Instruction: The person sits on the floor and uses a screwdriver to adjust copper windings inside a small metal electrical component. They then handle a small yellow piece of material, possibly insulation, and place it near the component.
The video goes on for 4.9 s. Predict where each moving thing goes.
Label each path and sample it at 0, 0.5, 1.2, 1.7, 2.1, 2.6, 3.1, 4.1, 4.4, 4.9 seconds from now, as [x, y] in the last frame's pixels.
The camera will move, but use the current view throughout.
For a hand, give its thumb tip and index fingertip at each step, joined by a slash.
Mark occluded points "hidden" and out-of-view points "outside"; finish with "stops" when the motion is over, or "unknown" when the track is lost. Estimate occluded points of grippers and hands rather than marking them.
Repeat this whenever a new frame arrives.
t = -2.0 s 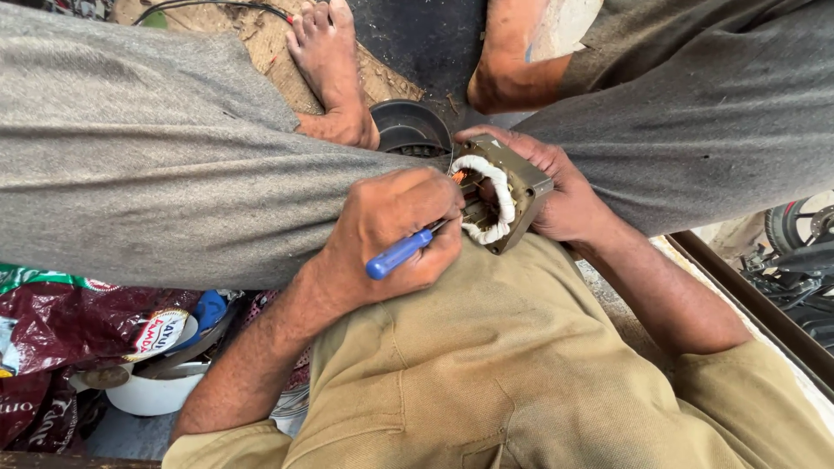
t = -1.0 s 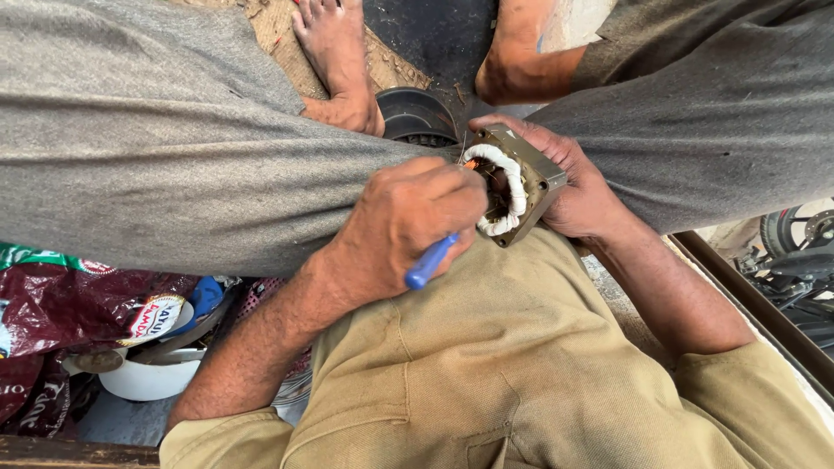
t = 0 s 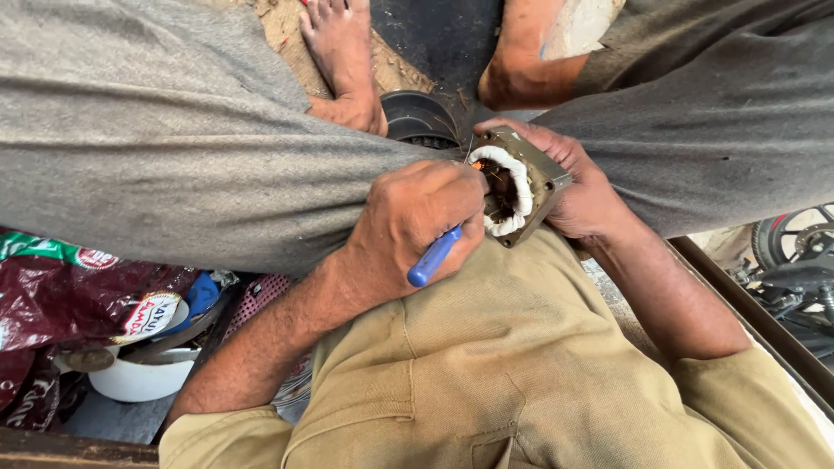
metal motor stator with white-wrapped windings: [517, 186] [516, 189] [507, 191] [499, 210] [486, 201] [512, 193] [517, 191] [527, 182] [518, 190] [510, 192]
blue-handled screwdriver: [444, 245] [433, 251] [368, 270] [468, 253] [458, 245] [432, 170] [466, 158] [478, 157] [246, 159] [432, 236]
left hand: [473, 213]/[470, 205] [465, 219]/[453, 223] [431, 232]/[428, 224] [446, 234]/[453, 222] [453, 220]/[436, 216] [466, 197]/[463, 155] [467, 171]/[464, 165] [477, 168]/[468, 154] [331, 147]/[364, 143] [462, 217]/[475, 206]
right hand: [495, 193]/[480, 132] [497, 199]/[479, 134] [487, 199]/[475, 143] [492, 216]/[463, 157] [485, 203]/[458, 148] [487, 194]/[481, 141] [507, 182]/[495, 132] [509, 179]/[499, 136] [507, 172]/[483, 136] [491, 206]/[480, 138]

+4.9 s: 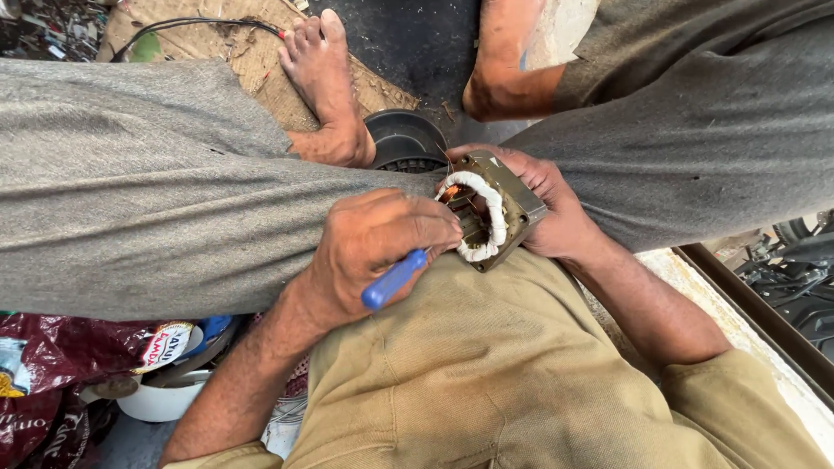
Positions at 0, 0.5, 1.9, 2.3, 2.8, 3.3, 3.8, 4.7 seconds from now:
metal motor stator with white-wrapped windings: [489, 210] [488, 210] [496, 205] [485, 208] [486, 204] [485, 205] [482, 203] [470, 210]
blue-handled screwdriver: [409, 266] [402, 242] [424, 280] [411, 289] [397, 270] [408, 273] [352, 286] [425, 265]
left hand: [438, 244]/[447, 235] [455, 220]/[430, 223] [455, 251]/[444, 238] [436, 264]/[428, 247] [443, 241]/[436, 234] [440, 239]/[434, 235] [403, 240]/[412, 231] [427, 234]/[414, 233]
right hand: [472, 224]/[455, 159] [476, 228]/[459, 162] [481, 198]/[460, 158] [471, 212]/[453, 162] [469, 207]/[449, 158] [469, 207]/[451, 160] [464, 210]/[445, 155] [460, 215]/[425, 156]

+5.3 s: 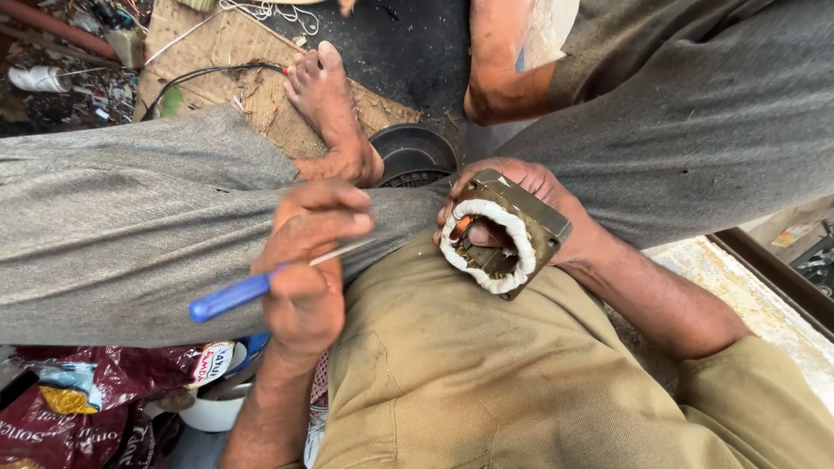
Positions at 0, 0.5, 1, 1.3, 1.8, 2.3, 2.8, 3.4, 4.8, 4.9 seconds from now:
metal motor stator with white-wrapped windings: [502, 234] [482, 232] [481, 226] [480, 227] [474, 228] [483, 218] [497, 211] [481, 219] [472, 220] [472, 219]
blue-handled screwdriver: [261, 283] [356, 335] [373, 325] [374, 317] [413, 318] [384, 298] [419, 286] [406, 290] [436, 279] [437, 273]
left hand: [336, 256]/[362, 235] [420, 280]/[421, 270] [431, 268]/[421, 261] [430, 266]/[420, 256] [435, 284]/[434, 257] [435, 261]/[431, 247] [450, 249]/[443, 242] [438, 258]/[437, 243] [416, 255]/[440, 227] [418, 258]/[437, 231]
right hand: [475, 242]/[454, 200] [461, 231]/[441, 198] [460, 228]/[438, 189] [472, 232]/[441, 189] [477, 227]/[439, 191] [470, 217]/[440, 173] [480, 195]/[450, 167] [463, 223]/[434, 182] stops

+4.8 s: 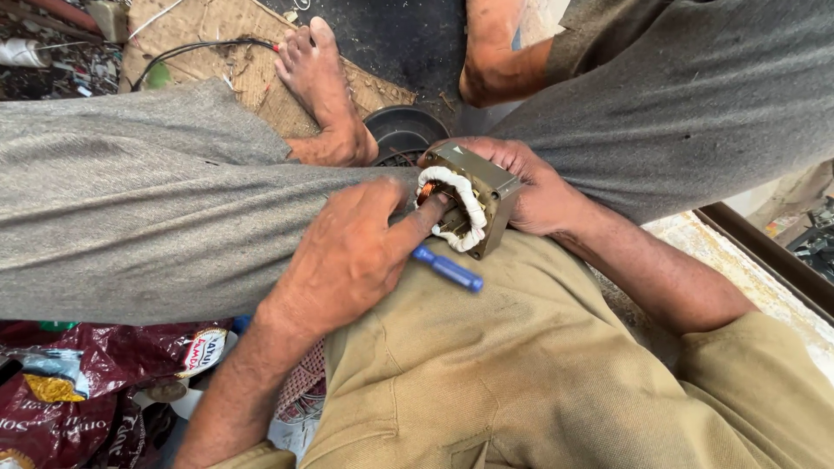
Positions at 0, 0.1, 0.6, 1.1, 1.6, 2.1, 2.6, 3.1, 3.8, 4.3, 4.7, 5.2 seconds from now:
metal motor stator with white-wrapped windings: [468, 199] [467, 199] [451, 210] [468, 197] [468, 193] [461, 201] [467, 200] [479, 205] [476, 205] [473, 201] stops
blue-handled screwdriver: [431, 259] [433, 252] [425, 257] [354, 202] [425, 169] [419, 171] [429, 169] [164, 240] [348, 303] [367, 293] [394, 279] [343, 282]
left hand: [411, 236]/[436, 207] [413, 236]/[433, 208] [396, 229]/[402, 231] [411, 217]/[391, 174] [421, 195]/[402, 191] [413, 204]/[394, 211] [416, 200]/[397, 200] [234, 215]/[288, 221] [423, 240]/[404, 236] [427, 230]/[411, 226] [431, 224]/[422, 220] [418, 234]/[396, 232]
right hand: [464, 206]/[430, 161] [465, 205]/[430, 158] [449, 214]/[411, 173] [462, 200]/[430, 154] [460, 193]/[435, 150] [445, 203]/[431, 171] [461, 202]/[436, 167] [458, 204]/[431, 173] [455, 202]/[429, 174] [454, 204]/[429, 170] [464, 205]/[432, 168] [457, 199]/[432, 165]

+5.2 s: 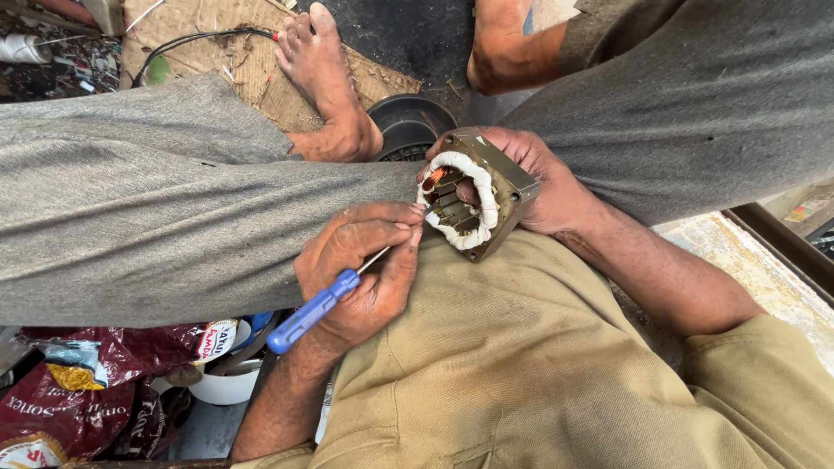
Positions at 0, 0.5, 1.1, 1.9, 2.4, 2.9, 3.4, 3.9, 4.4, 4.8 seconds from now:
blue-handled screwdriver: [343, 284] [355, 289] [363, 273] [366, 272] [391, 280] [307, 273] [447, 249] [295, 259] [359, 174] [282, 178]
left hand: [419, 234]/[397, 234] [422, 231]/[403, 233] [420, 226]/[410, 223] [425, 219]/[406, 218] [435, 228]/[419, 228] [398, 229]/[384, 229] [417, 226]/[437, 205] [424, 233]/[408, 191] [411, 203]/[394, 203] [344, 186]/[331, 185]

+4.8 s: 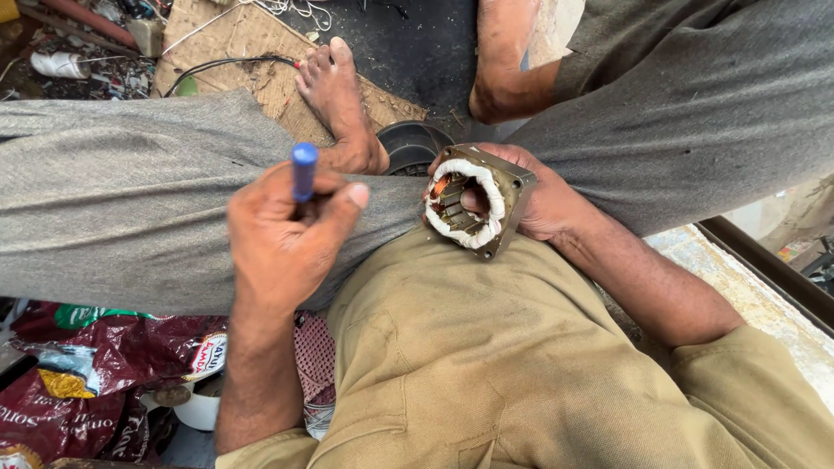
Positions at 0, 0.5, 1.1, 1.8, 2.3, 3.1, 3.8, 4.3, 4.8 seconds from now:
metal motor stator with white-wrapped windings: [477, 201] [476, 201] [506, 226] [503, 225] [501, 223] [488, 224] [483, 223] [479, 189] [524, 100]
blue-handled screwdriver: [304, 182] [430, 183] [233, 176] [355, 313] [367, 320] [393, 295] [450, 268] [430, 242] [183, 251]
left hand: [360, 193]/[348, 191] [429, 201]/[422, 178] [334, 214]/[328, 203] [435, 261]/[424, 254] [439, 261]/[427, 252] [440, 255]/[431, 245] [428, 256]/[437, 233] [414, 239]/[432, 219] [216, 265]/[178, 247]
right hand: [462, 203]/[436, 170] [466, 197]/[443, 165] [518, 244]/[452, 194] [481, 219]/[456, 187] [483, 220]/[455, 188] [492, 226]/[449, 188] [478, 221]/[445, 189] [461, 185]/[440, 167] [517, 79]/[503, 58]

